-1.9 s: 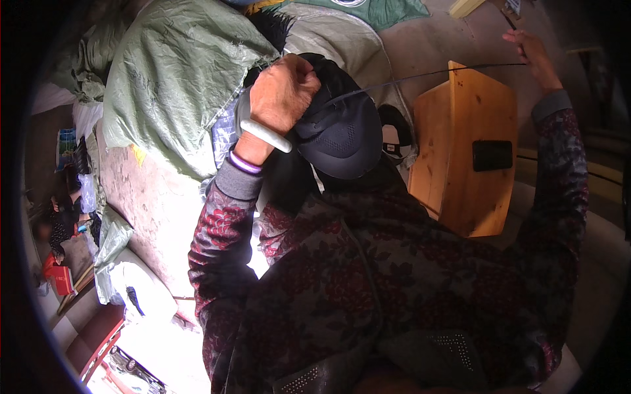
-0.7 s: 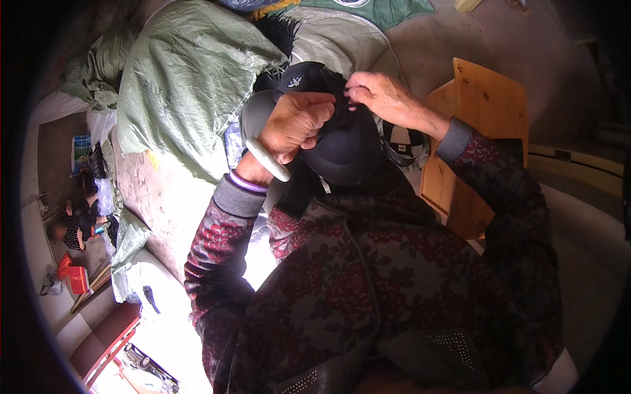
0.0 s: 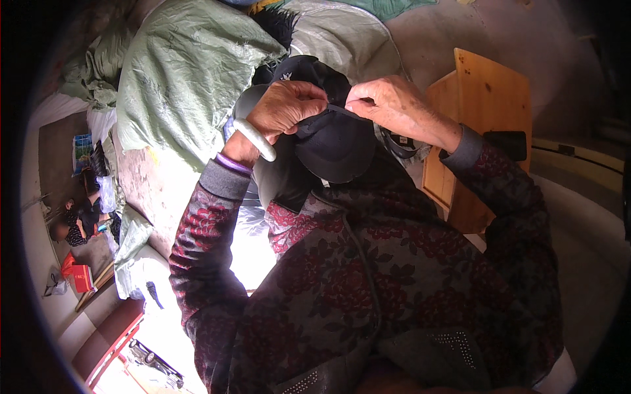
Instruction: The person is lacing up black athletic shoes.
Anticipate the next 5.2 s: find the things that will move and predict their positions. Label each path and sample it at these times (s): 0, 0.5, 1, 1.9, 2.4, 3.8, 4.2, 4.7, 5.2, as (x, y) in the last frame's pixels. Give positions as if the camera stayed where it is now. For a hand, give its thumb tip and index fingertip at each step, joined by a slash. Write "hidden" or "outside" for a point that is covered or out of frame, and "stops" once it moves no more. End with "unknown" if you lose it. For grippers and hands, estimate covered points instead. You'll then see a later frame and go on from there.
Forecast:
black shoelace: (337, 107) (333, 101) (339, 101) (317, 104) (263, 124) (271, 126) (263, 130) (265, 149) (277, 138)
left hand: (325, 106)/(326, 101) (322, 104)/(326, 99) (325, 100)/(331, 91) (284, 100)/(288, 94) (158, 189)/(158, 188) (225, 156)/(222, 161) (214, 165)/(216, 168) (236, 187)/(237, 183) (261, 152)/(259, 138)
right hand: (354, 106)/(358, 104) (348, 95)/(353, 94) (349, 97)/(356, 97) (335, 98)/(344, 105) (342, 94)/(352, 100) (341, 94)/(349, 83) (233, 140)/(222, 137) (286, 77)/(296, 77) (294, 100)/(305, 91)

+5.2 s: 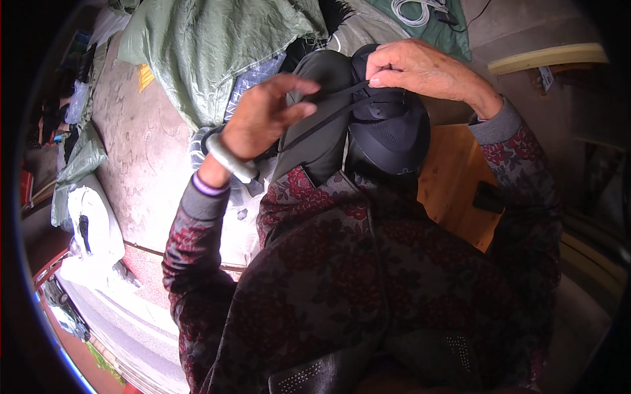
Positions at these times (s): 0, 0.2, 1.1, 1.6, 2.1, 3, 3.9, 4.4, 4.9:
black athletic shoe: (387, 111) (385, 111) (394, 114) (391, 112) (389, 113) (388, 109) (384, 115) (362, 104) (345, 107)
black shoelace: (335, 106) (356, 90) (375, 101) (370, 97) (369, 95) (449, 58) (407, 86) (385, 67) (386, 54)
left hand: (311, 111)/(313, 97) (352, 99)/(354, 88) (363, 106)/(359, 104) (360, 101)/(357, 98) (365, 95)/(356, 93) (352, 97)/(345, 100) (374, 87)/(373, 80) (356, 84)/(347, 75) (340, 84)/(329, 78)
right hand: (377, 82)/(384, 80) (370, 86)/(373, 84) (386, 94)/(386, 93) (381, 90)/(380, 87) (378, 88)/(380, 89) (567, 35)/(567, 29) (419, 89)/(409, 82) (387, 56)/(371, 59) (404, 44)/(402, 44)

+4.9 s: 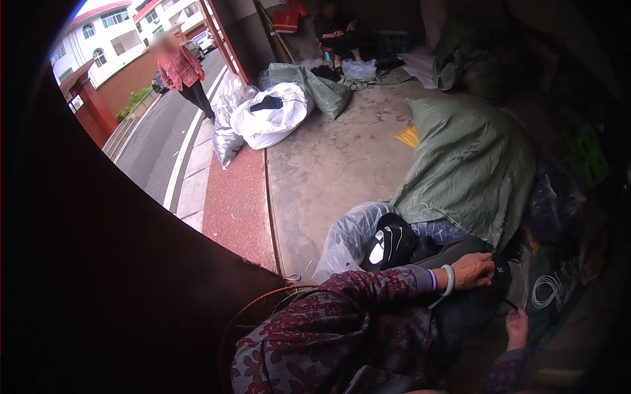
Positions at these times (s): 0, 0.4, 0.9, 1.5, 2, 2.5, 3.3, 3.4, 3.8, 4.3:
black athletic shoe: (476, 295) (479, 300) (479, 300) (478, 296) (476, 304) (481, 304) (483, 307) (483, 307) (480, 308) (476, 308)
black shoelace: (507, 301) (520, 311) (523, 321) (519, 322) (514, 330) (496, 305) (498, 303) stops
left hand: (486, 284)/(487, 276) (491, 286)/(491, 278) (492, 287)/(492, 278) (491, 285)/(491, 276) (492, 294)/(493, 283) (485, 288)/(486, 281) (491, 291)/(493, 287) (492, 290)/(495, 288) (493, 294)/(497, 291) (489, 290)/(492, 287)
right hand: (520, 305)/(519, 304) (545, 332)/(544, 329) (550, 349)/(552, 346) (548, 339)/(545, 339) (539, 338)/(537, 333) (512, 319)/(509, 315) (500, 314)/(497, 313) (501, 313)/(499, 310) (498, 307)/(496, 305) (499, 305)/(498, 304)

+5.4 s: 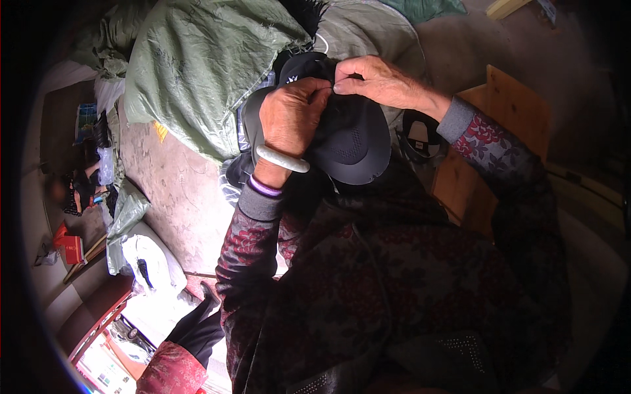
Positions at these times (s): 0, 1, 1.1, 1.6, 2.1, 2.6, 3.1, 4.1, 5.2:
black athletic shoe: (344, 120) (337, 117) (342, 115) (342, 115) (341, 116) (336, 118) (332, 119) (318, 131) (345, 113)
black shoelace: (333, 93) (287, 111) (289, 112) (314, 104) (323, 99) (311, 104) (280, 121) (312, 43) (409, 76)
left hand: (328, 93)/(325, 87) (199, 179)/(199, 176) (229, 160)/(226, 151) (276, 129)/(274, 120) (287, 124)/(282, 118) (271, 131)/(269, 129) (213, 169)/(213, 170) (194, 107)/(217, 97) (304, 105)/(300, 96)
right hand: (336, 89)/(346, 90) (349, 86)/(357, 89) (358, 81)/(360, 83) (373, 71)/(357, 68) (357, 88)/(347, 56) (352, 91)/(347, 77) (352, 93)/(341, 77) outside outside

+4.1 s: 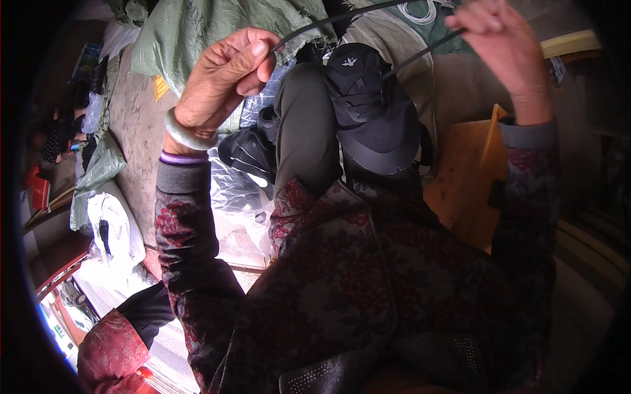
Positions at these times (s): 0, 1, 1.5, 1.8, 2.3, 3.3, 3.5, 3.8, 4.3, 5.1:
black shoelace: (394, 34) (436, 91) (398, 93) (382, 89) (355, 87) (280, 109) (293, 127) (348, 86) (353, 90) (361, 86)
left hand: (260, 47)/(281, 48) (334, 92)/(334, 83) (340, 91)/(336, 82) (345, 90)/(341, 82) (324, 47)/(331, 37) (83, 156)/(90, 135) (186, 97)/(197, 91) (326, 90)/(324, 88) (334, 94)/(331, 92) (354, 85)/(345, 84)
right hand: (521, 21)/(515, 31) (492, 41)/(477, 35) (409, 57)/(396, 60) (396, 64)/(384, 71) (391, 68)/(379, 73) (379, 59)/(369, 66) (378, 60)/(367, 65) (377, 67)/(367, 71) (374, 74)/(365, 75) (370, 76)/(366, 67)

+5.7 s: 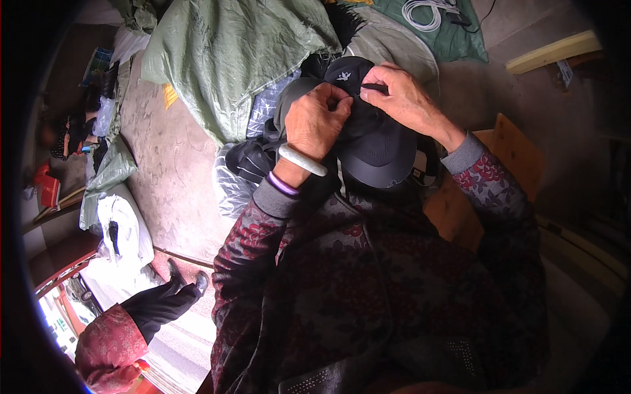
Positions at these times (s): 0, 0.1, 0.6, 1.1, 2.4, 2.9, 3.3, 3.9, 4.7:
black shoelace: (362, 95) (362, 93) (412, 71) (417, 111) (360, 99) (358, 100) (354, 102) (308, 109) (352, 96)
left hand: (348, 102)/(340, 100) (345, 104)/(338, 101) (319, 110)/(317, 95) (327, 101)/(323, 90) (350, 101)/(342, 94) (350, 102)/(344, 91) (338, 102)/(335, 94) (187, 162)/(184, 162) (313, 105)/(309, 94)
right hand: (363, 92)/(367, 85) (369, 84)/(373, 81) (518, 15)/(523, 25) (467, 43)/(450, 44) (377, 100)/(378, 92) (367, 92)/(368, 90) (364, 89)/(368, 86) (378, 75)/(376, 74) (397, 85)/(396, 82)

